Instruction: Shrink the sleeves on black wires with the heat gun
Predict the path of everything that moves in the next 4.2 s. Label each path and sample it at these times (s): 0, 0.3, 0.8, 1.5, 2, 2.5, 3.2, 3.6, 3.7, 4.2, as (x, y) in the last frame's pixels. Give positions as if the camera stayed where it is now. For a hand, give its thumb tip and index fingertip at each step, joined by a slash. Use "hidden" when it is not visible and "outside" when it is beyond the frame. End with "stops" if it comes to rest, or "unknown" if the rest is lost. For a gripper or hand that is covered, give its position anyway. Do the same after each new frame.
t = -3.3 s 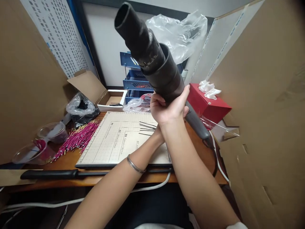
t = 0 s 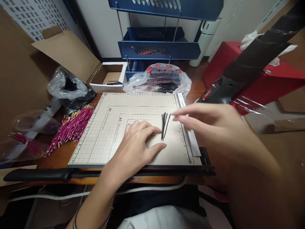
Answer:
left hand: (165, 144)/(161, 136) (164, 140)/(161, 136) (166, 135)/(160, 135) (158, 130)/(157, 133) (161, 132)/(158, 134) (163, 140)/(158, 135) stops
right hand: (173, 113)/(168, 114) (168, 113)/(164, 114) (170, 116)/(166, 116) (170, 124)/(173, 129) (175, 118)/(170, 115) (169, 119)/(162, 114) (169, 118)/(161, 114) stops

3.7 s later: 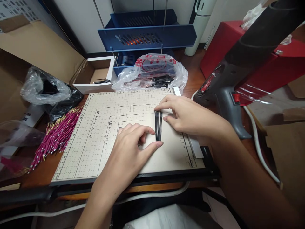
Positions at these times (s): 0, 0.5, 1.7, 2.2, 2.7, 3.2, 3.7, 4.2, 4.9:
bunch of black sleeved wires: (158, 126) (158, 125) (150, 122) (88, 67) (100, 78) hidden hidden hidden hidden
left hand: (159, 142)/(154, 136) (160, 142)/(154, 136) (134, 122)/(138, 130) (91, 72)/(86, 77) (105, 78)/(101, 78) (154, 81)/(155, 84) (157, 85)/(157, 86) unknown
right hand: (165, 116)/(154, 112) (166, 117)/(155, 111) (176, 107)/(164, 103) (176, 101)/(167, 99) (176, 103)/(168, 99) (172, 103)/(167, 102) (170, 103)/(166, 101) (172, 104)/(167, 100) (172, 105)/(166, 100)

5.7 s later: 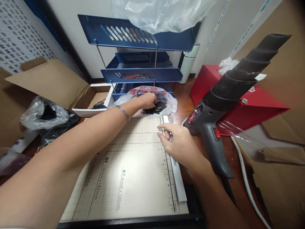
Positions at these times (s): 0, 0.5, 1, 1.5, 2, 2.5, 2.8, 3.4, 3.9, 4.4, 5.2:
bunch of black sleeved wires: hidden (154, 102) (147, 127) (148, 143) (149, 147) (150, 144) (150, 145) (151, 143) (151, 143) (153, 143) (154, 142)
left hand: (154, 107)/(156, 107) (153, 103)/(154, 104) (141, 125)/(141, 131) (142, 146)/(146, 144) (146, 155)/(149, 146) (143, 156)/(149, 148) (136, 147)/(145, 146) (154, 167)/(152, 145) (154, 163)/(149, 141) (158, 162)/(154, 141) (157, 161)/(154, 141)
right hand: (160, 134)/(156, 129) (159, 134)/(155, 130) (173, 134)/(166, 130) (166, 145)/(161, 145) (164, 147)/(161, 149) (161, 144)/(157, 146) (160, 144)/(155, 141) (161, 141)/(159, 144) (162, 143)/(158, 145) (161, 141)/(160, 144) (166, 139)/(162, 141)

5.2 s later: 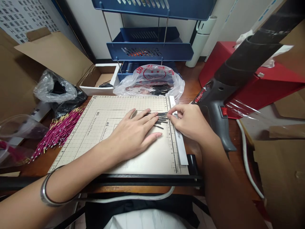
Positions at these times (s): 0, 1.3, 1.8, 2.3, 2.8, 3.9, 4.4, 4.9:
left hand: (161, 133)/(159, 118) (166, 135)/(160, 117) (167, 136)/(162, 117) (168, 135)/(162, 116) (168, 135)/(162, 117) (174, 135)/(168, 118) (153, 125)/(154, 127) (160, 121)/(158, 125)
right hand: (170, 117)/(167, 118) (170, 119)/(174, 106) (170, 118)/(174, 105) (170, 119)/(174, 105) (171, 117)/(176, 105) (174, 116)/(176, 105) (170, 122)/(167, 121) (172, 121)/(169, 124)

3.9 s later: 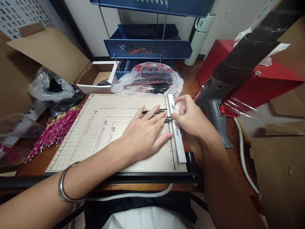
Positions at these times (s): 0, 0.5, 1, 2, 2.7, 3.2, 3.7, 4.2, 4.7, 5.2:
bunch of black sleeved wires: (162, 114) (157, 117) (161, 118) (163, 120) (166, 120) (168, 121) (164, 121) (163, 121) stops
left hand: (173, 133)/(167, 116) (151, 124)/(152, 125) (159, 120)/(157, 124) (165, 125)/(162, 126) (164, 122)/(160, 128) (168, 122)/(165, 130) (161, 119)/(160, 125) (159, 113)/(159, 117) (160, 111)/(161, 115) (161, 109)/(161, 112)
right hand: (172, 114)/(175, 104) (168, 120)/(166, 119) (170, 119)/(167, 122) (174, 125)/(172, 126) (179, 125)/(173, 125) (177, 124)/(173, 124) (176, 122)/(172, 124) (175, 116)/(172, 117) (173, 113)/(171, 114) (171, 116)/(168, 115)

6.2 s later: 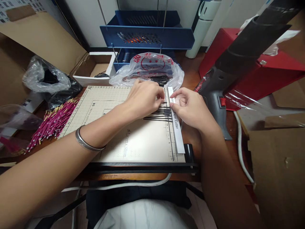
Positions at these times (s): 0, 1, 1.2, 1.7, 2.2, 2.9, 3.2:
bunch of black sleeved wires: (159, 113) (162, 114) (162, 113) (160, 112) (161, 112) (153, 109) (152, 109)
left hand: (161, 99)/(162, 102) (162, 106)/(165, 98) (171, 130)/(162, 105) (171, 133)/(163, 112) (171, 133)/(163, 109) (169, 126)/(164, 107) (169, 127)/(166, 107)
right hand: (171, 105)/(170, 101) (170, 106)/(171, 94) (169, 107)/(170, 91) (162, 111)/(163, 92) (170, 111)/(167, 92) unknown

